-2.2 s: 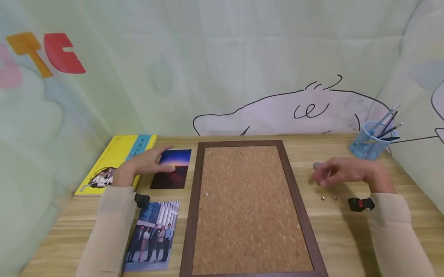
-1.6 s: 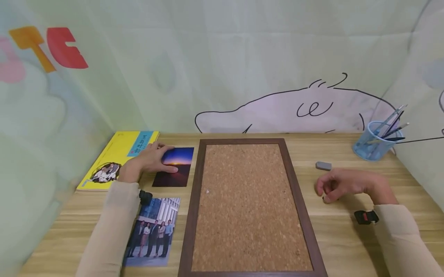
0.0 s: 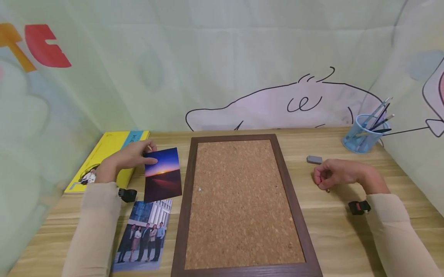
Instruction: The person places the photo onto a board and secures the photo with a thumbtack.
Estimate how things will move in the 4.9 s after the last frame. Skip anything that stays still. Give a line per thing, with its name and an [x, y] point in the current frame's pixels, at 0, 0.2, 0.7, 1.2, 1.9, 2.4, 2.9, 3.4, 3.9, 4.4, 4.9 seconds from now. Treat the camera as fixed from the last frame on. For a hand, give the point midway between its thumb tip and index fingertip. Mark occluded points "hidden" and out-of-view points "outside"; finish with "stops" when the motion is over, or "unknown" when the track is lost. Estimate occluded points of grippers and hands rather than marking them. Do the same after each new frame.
sunset photo: [162, 174] [162, 175] [162, 162] [175, 152] [193, 151] [203, 154] [205, 155] [208, 159] [216, 164] [222, 169] [224, 174]
metal thumbtack: [318, 185] [318, 186] [315, 179] [299, 155] [277, 139] [270, 138] [266, 141] [260, 141] [252, 136] [234, 131] [222, 133]
left hand: [150, 157] [148, 155] [147, 139] [162, 128] [180, 127] [189, 129] [193, 131] [195, 135] [204, 140] [208, 147] [208, 152]
right hand: [309, 186] [308, 185] [304, 171] [289, 151] [267, 133] [260, 130] [255, 133] [250, 135] [243, 133] [229, 131] [215, 132]

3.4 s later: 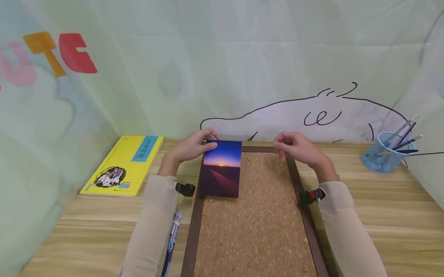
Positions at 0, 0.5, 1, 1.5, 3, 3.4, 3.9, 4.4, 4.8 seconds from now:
sunset photo: [221, 168] [229, 174] [236, 180] [236, 184] [235, 191] [235, 191] [236, 192] [243, 187] [249, 181]
metal thumbtack: [275, 152] [267, 147] [249, 141] [235, 141] [234, 148] [236, 146] [247, 143] [254, 148] [254, 152]
left hand: [210, 143] [218, 148] [222, 156] [221, 161] [215, 167] [214, 172] [218, 170] [224, 165] [228, 161]
right hand: [265, 146] [257, 144] [243, 140] [229, 141] [226, 149] [228, 145] [238, 144] [247, 148] [246, 151]

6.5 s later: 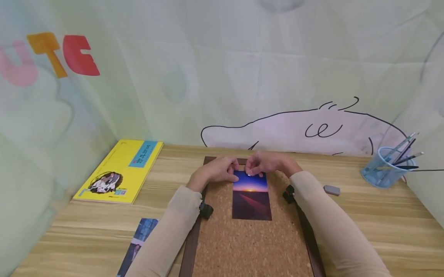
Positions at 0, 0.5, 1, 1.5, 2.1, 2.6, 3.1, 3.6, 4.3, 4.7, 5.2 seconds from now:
left hand: [230, 174] [230, 174] [230, 174] [230, 174] [230, 174] [230, 174] [230, 174] [229, 175] [225, 177] [217, 175] [200, 180]
right hand: [239, 173] [239, 172] [240, 171] [240, 173] [241, 172] [240, 172] [239, 172] [238, 172] [238, 172] [246, 170] [265, 177]

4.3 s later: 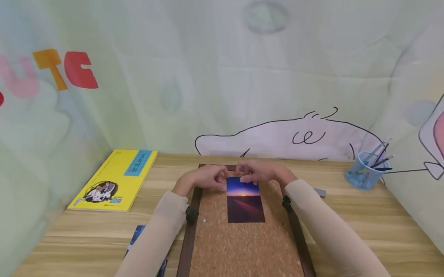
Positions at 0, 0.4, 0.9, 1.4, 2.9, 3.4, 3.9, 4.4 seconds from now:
group photo of people in suits: [137, 238] [137, 238] [137, 238] [137, 238] [137, 238] [147, 260] [147, 256] [146, 256]
metal thumbtack: hidden hidden hidden [334, 224] [334, 224] [334, 224] [334, 222] [332, 215]
left hand: [219, 182] [211, 180] [195, 185] [184, 193] [147, 228] [144, 233] [140, 231] [139, 225]
right hand: [231, 177] [238, 175] [257, 180] [272, 188] [314, 215] [321, 222] [323, 221] [324, 212]

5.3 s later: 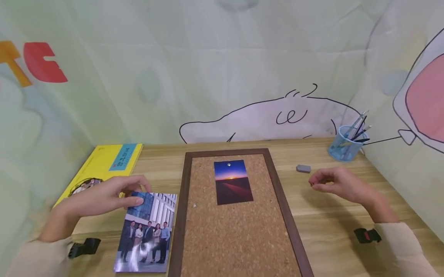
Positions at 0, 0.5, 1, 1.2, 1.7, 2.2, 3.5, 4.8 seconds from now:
group photo of people in suits: [147, 231] [171, 219] [190, 220] [196, 220] [206, 219] [214, 224] [236, 231] [240, 243]
metal thumbtack: [312, 185] [308, 182] [303, 179] [299, 179] [295, 181] [289, 182] [257, 191] [244, 208]
left hand: [141, 196] [165, 186] [184, 189] [189, 188] [198, 185] [205, 187] [222, 197] [223, 209]
right hand: [302, 184] [299, 180] [297, 178] [293, 178] [288, 179] [283, 180] [252, 191] [237, 207]

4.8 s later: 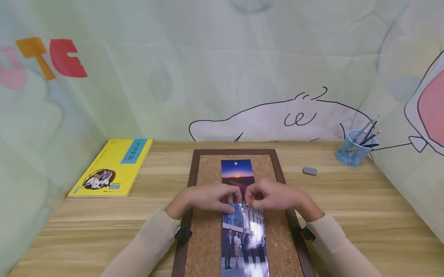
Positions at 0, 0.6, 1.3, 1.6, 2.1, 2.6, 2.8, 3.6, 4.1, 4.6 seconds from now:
metal thumbtack: [250, 205] [250, 207] [245, 211] [243, 210] [242, 208] stops
left hand: [229, 205] [225, 207] [225, 207] [224, 207] [220, 207] stops
right hand: [243, 204] [243, 208] [238, 212] [236, 210] [236, 209] [234, 208] [234, 208] [232, 203] stops

